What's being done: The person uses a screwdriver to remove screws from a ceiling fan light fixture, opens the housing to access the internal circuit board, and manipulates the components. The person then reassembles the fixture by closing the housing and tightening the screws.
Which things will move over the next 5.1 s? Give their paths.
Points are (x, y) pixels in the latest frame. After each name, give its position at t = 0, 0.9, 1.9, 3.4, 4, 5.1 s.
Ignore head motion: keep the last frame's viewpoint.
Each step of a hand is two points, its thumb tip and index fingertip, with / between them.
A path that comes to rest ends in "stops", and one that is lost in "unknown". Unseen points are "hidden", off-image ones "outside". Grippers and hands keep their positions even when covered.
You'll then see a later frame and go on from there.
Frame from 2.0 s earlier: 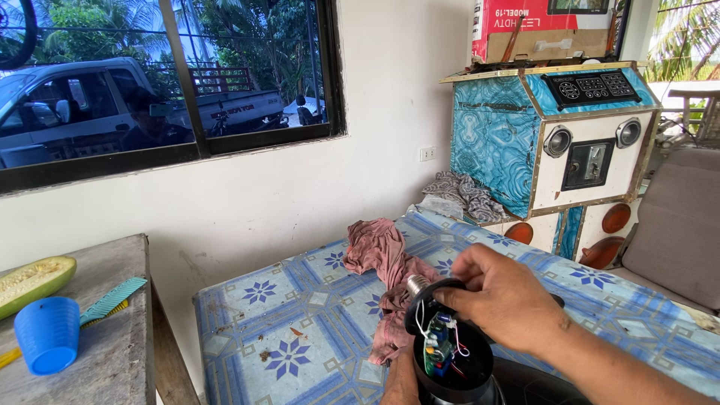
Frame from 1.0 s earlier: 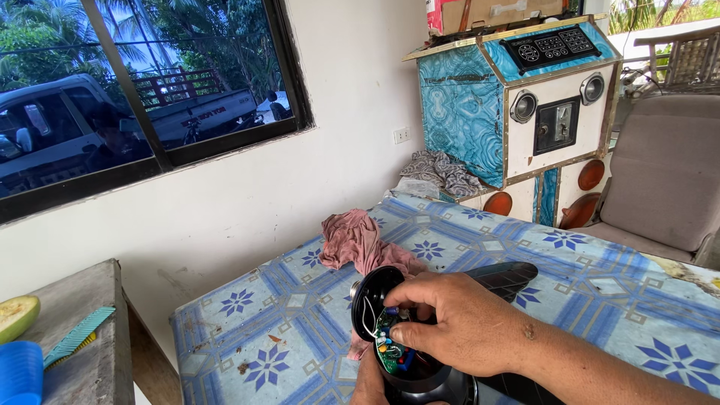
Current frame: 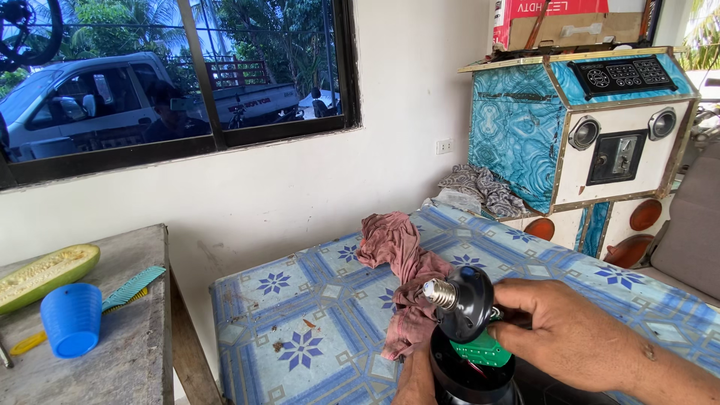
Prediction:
black fan cap with metal screw base: (465, 304) (490, 308) (532, 384) (533, 337) (516, 314) (425, 325)
round green circuit board: (483, 347) (496, 356) outside (526, 390) (509, 362) (443, 355)
black fan housing with blades: hidden (476, 381) (475, 402) (485, 390) (483, 378) (473, 349)
right hand: (490, 335)/(469, 325) (517, 332)/(505, 333) (506, 401)/(498, 361) (532, 384)/(527, 354) (525, 349)/(519, 326) (464, 358)/(452, 340)

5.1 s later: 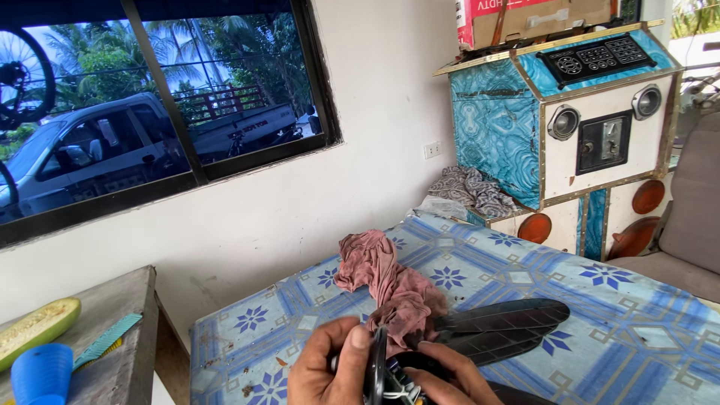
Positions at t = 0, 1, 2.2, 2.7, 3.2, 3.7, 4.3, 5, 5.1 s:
black fan cap with metal screw base: (377, 362) (412, 349) outside outside (370, 402) (406, 389) (417, 381) (415, 370) (416, 377)
round green circuit board: (407, 388) (416, 398) outside outside outside outside outside outside outside
black fan housing with blades: (433, 380) outside outside outside outside outside outside outside outside
left hand: (357, 340)/(355, 331) (402, 319)/(414, 328) (323, 394)/(346, 384) (314, 401)/(339, 396) (348, 376)/(360, 376) (399, 373)/(388, 345) (408, 374)/(392, 352) (418, 343)/(412, 360) (415, 354)/(412, 356)
right hand: (423, 392)/(412, 372) (443, 404)/(446, 341) outside outside outside/(434, 398) outside/(457, 342) outside/(436, 347) outside/(451, 329) outside/(448, 328)

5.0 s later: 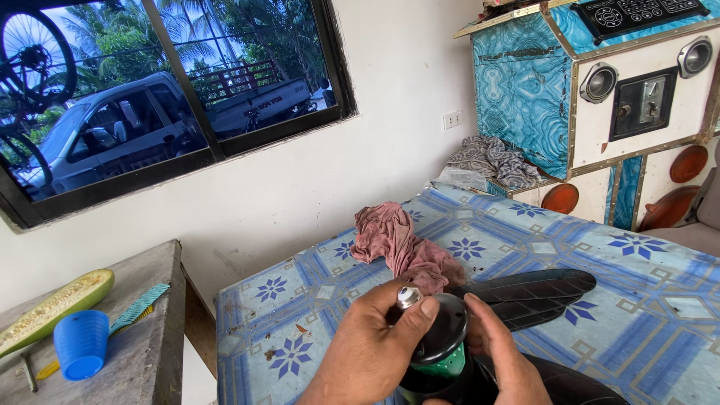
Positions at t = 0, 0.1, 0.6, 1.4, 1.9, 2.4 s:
black fan cap with metal screw base: (435, 326) (436, 333) (428, 316) (407, 316) (388, 320) (392, 337)
round green circuit board: (442, 362) (451, 365) (441, 346) (429, 341) (422, 336) (429, 357)
black fan housing with blades: (456, 385) (458, 386) (450, 378) (445, 375) (451, 371) (480, 360)
left hand: (439, 300)/(432, 318) (435, 311)/(432, 313) (435, 293)/(416, 282) (399, 283)/(390, 315) (363, 283)/(399, 326) (357, 308)/(394, 301)
right hand: (437, 389)/(472, 292) (435, 391)/(468, 291) (437, 389)/(464, 295) (430, 390)/(440, 312) (464, 367)/(473, 356) (493, 355)/(482, 330)

